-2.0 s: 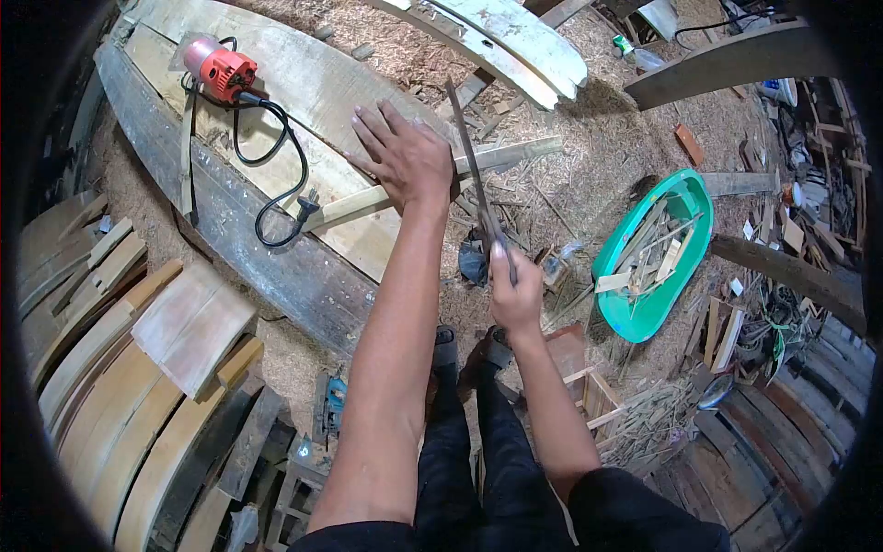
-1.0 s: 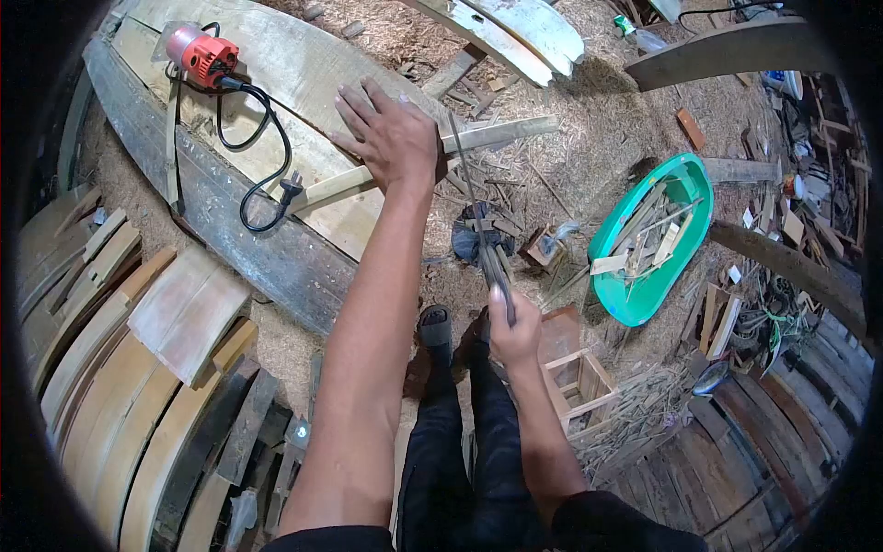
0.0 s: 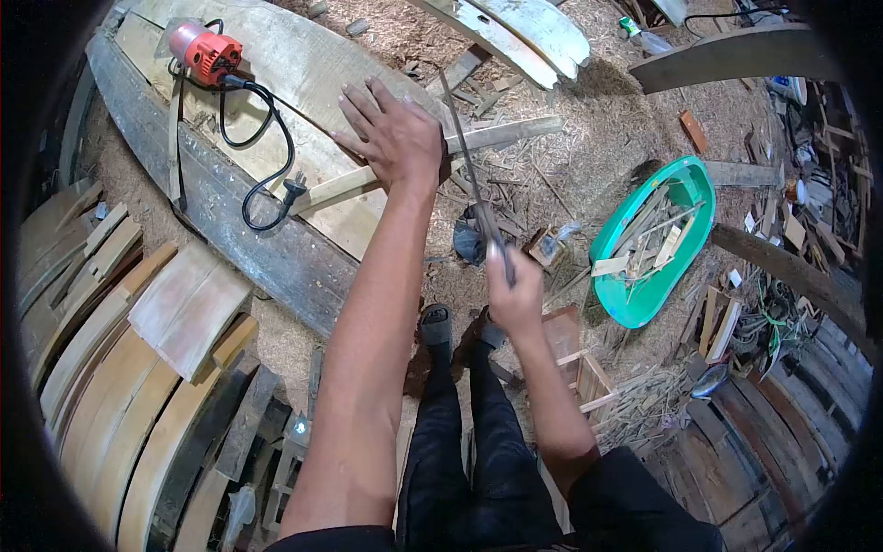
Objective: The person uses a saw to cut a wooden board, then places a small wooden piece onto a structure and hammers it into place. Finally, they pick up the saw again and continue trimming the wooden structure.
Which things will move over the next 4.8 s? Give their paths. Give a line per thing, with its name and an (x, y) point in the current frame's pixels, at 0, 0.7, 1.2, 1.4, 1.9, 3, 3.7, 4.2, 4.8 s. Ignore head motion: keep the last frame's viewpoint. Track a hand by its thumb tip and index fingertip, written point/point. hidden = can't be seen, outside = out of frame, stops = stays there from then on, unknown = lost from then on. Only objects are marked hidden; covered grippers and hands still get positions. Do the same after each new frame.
hand saw: (477, 196) (472, 175) (480, 210) (477, 195) (472, 171) (466, 174) (473, 220) (474, 216) (477, 209)
pale wooden strip: hidden (441, 147) (442, 146) (443, 146) (443, 146) (417, 158) (438, 155) stops
right hand: (492, 256)/(491, 273) (488, 236)/(489, 259) (494, 273)/(494, 291) (489, 244)/(489, 263) (491, 236)/(489, 251) (474, 226)/(476, 250) (482, 285)/(479, 303) (481, 278)/(481, 294) (485, 279)/(484, 297)

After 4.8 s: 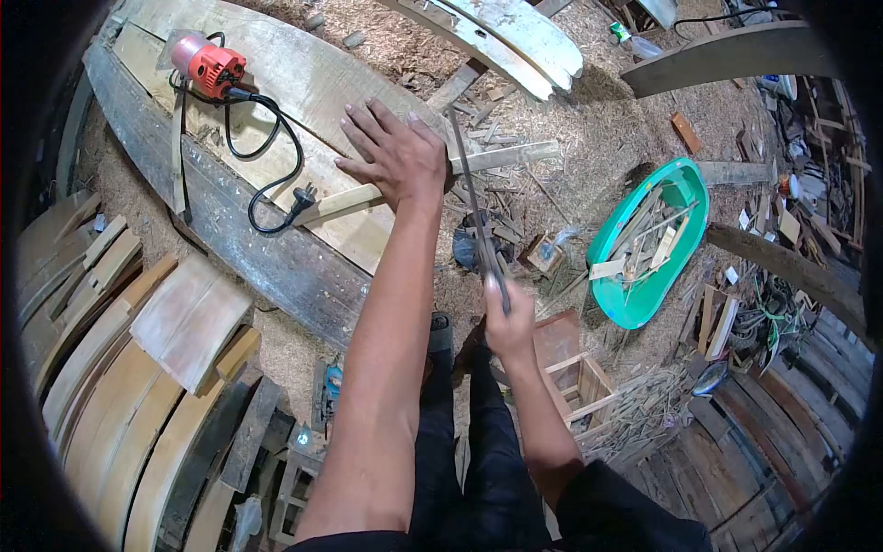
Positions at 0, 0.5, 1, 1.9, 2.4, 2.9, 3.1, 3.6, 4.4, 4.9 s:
hand saw: (479, 218) (485, 249) (479, 212) (473, 194) (479, 223) (481, 234) (471, 188) (480, 224) (478, 208) (489, 247)
right hand: (489, 285)/(488, 302) (494, 301)/(494, 318) (495, 268)/(495, 286) (483, 256)/(481, 272) (488, 286)/(487, 305) (487, 288)/(487, 307) (485, 238)/(487, 261) (490, 282)/(492, 305) (493, 269)/(491, 288) (504, 305)/(504, 323)

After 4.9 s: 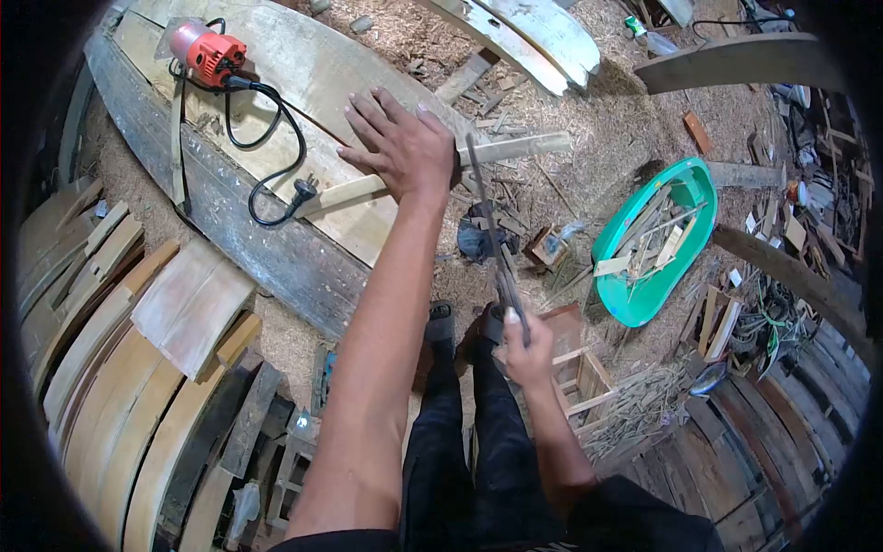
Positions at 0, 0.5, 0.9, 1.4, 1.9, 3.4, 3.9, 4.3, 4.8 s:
hand saw: (495, 246) (492, 230) (491, 238) (483, 195) (485, 203) (483, 193) stops
right hand: (508, 306)/(507, 323) (504, 296)/(503, 311) (502, 304)/(500, 321) (493, 254)/(491, 268) (494, 261)/(494, 279) (493, 257)/(493, 280) (491, 247)/(490, 268) stops

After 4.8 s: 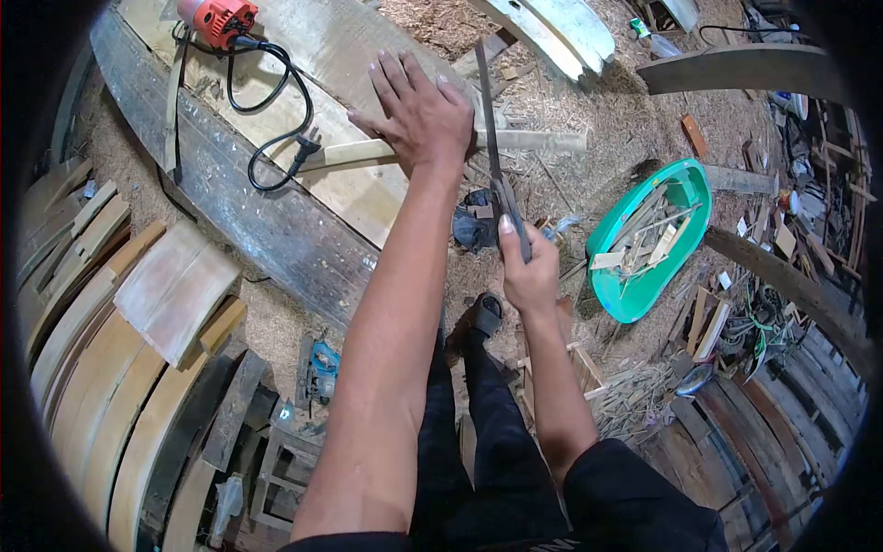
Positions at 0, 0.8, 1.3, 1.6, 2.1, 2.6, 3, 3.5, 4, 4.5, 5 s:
hand saw: (495, 166) (495, 156) (502, 154) (501, 150) (504, 195) (497, 153) (499, 153) (495, 163) (506, 169) (520, 157) (494, 179)
pale wooden strip: (448, 139) (455, 132) (453, 130) (455, 127) (456, 129) (463, 128) (457, 130) (444, 136) (456, 136) (441, 137) (421, 152)
left hand: (440, 84)/(401, 55) (433, 73)/(397, 52) (431, 81)/(383, 65) (427, 79)/(384, 65) (431, 86)/(386, 64) (432, 88)/(387, 66) (433, 83)/(389, 59) (442, 89)/(402, 59) (463, 133)/(467, 105) (463, 141)/(463, 111) (403, 109)/(359, 92)
right hand: (503, 224)/(502, 250) (507, 213)/(500, 237) (521, 202)/(520, 225) (521, 200)/(520, 228) (523, 259)/(522, 284) (513, 214)/(510, 236) (517, 212)/(519, 240) (505, 221)/(499, 249) (512, 226)/(501, 247) (544, 227)/(542, 251) (515, 236)/(515, 262)

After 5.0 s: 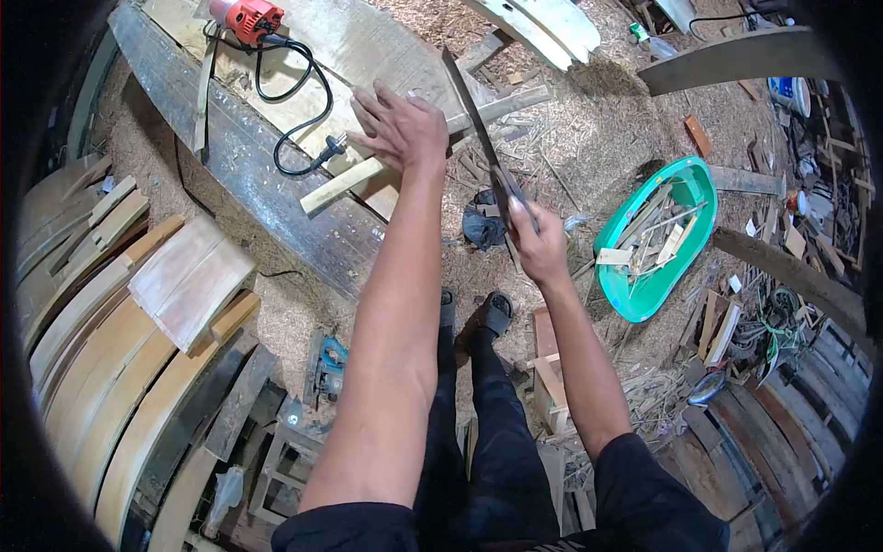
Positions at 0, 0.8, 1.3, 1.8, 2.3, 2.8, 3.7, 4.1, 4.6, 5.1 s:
hand saw: (491, 155) (574, 188) (733, 225) hidden hidden hidden hidden hidden hidden (695, 541)
pale wooden strip: (428, 135) (416, 152) (412, 299) hidden hidden hidden hidden hidden hidden (646, 550)
left hand: (411, 97)/(373, 83) (443, 115)/(429, 126) (430, 233)/(409, 269) unknown
right hand: (512, 205)/(513, 232) (536, 250)/(544, 256) (693, 281)/(675, 263) unknown

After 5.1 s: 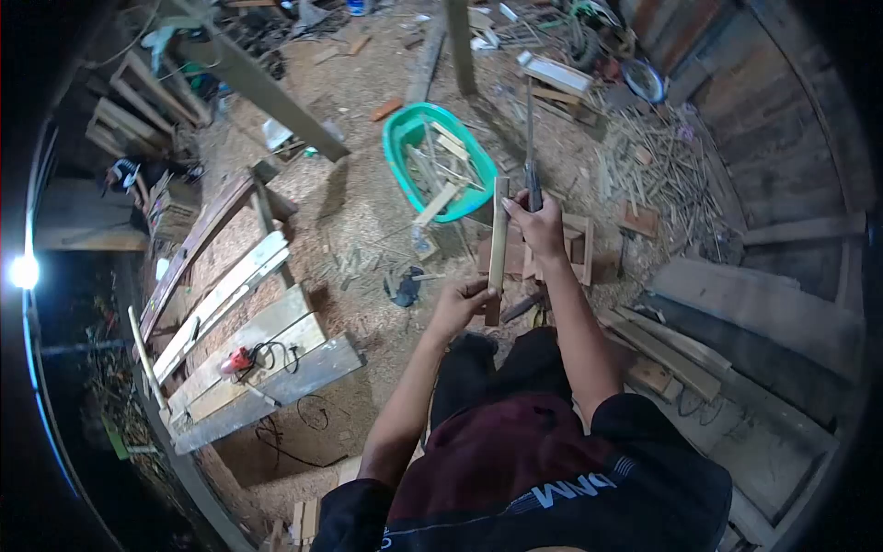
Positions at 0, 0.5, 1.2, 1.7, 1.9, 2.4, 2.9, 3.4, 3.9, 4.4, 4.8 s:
hand saw: (531, 159) (582, 247) (570, 221) (569, 225) (569, 223) (569, 223) (572, 220) (573, 221) (565, 220) stops
pale wooden strip: (498, 237) (564, 260) (558, 243) stops
short cut wooden piece: (493, 310) (528, 267) (549, 241) stops
left hand: (491, 288)/(497, 283) (563, 280)/(564, 278) (550, 237)/(549, 240) stops
right hand: (506, 200)/(515, 202) (567, 258)/(572, 258) (560, 241)/(567, 239) (557, 239)/(563, 241) (556, 238)/(564, 238) (557, 240)/(564, 239) (574, 231)/(572, 239) (562, 238)/(567, 237) stops

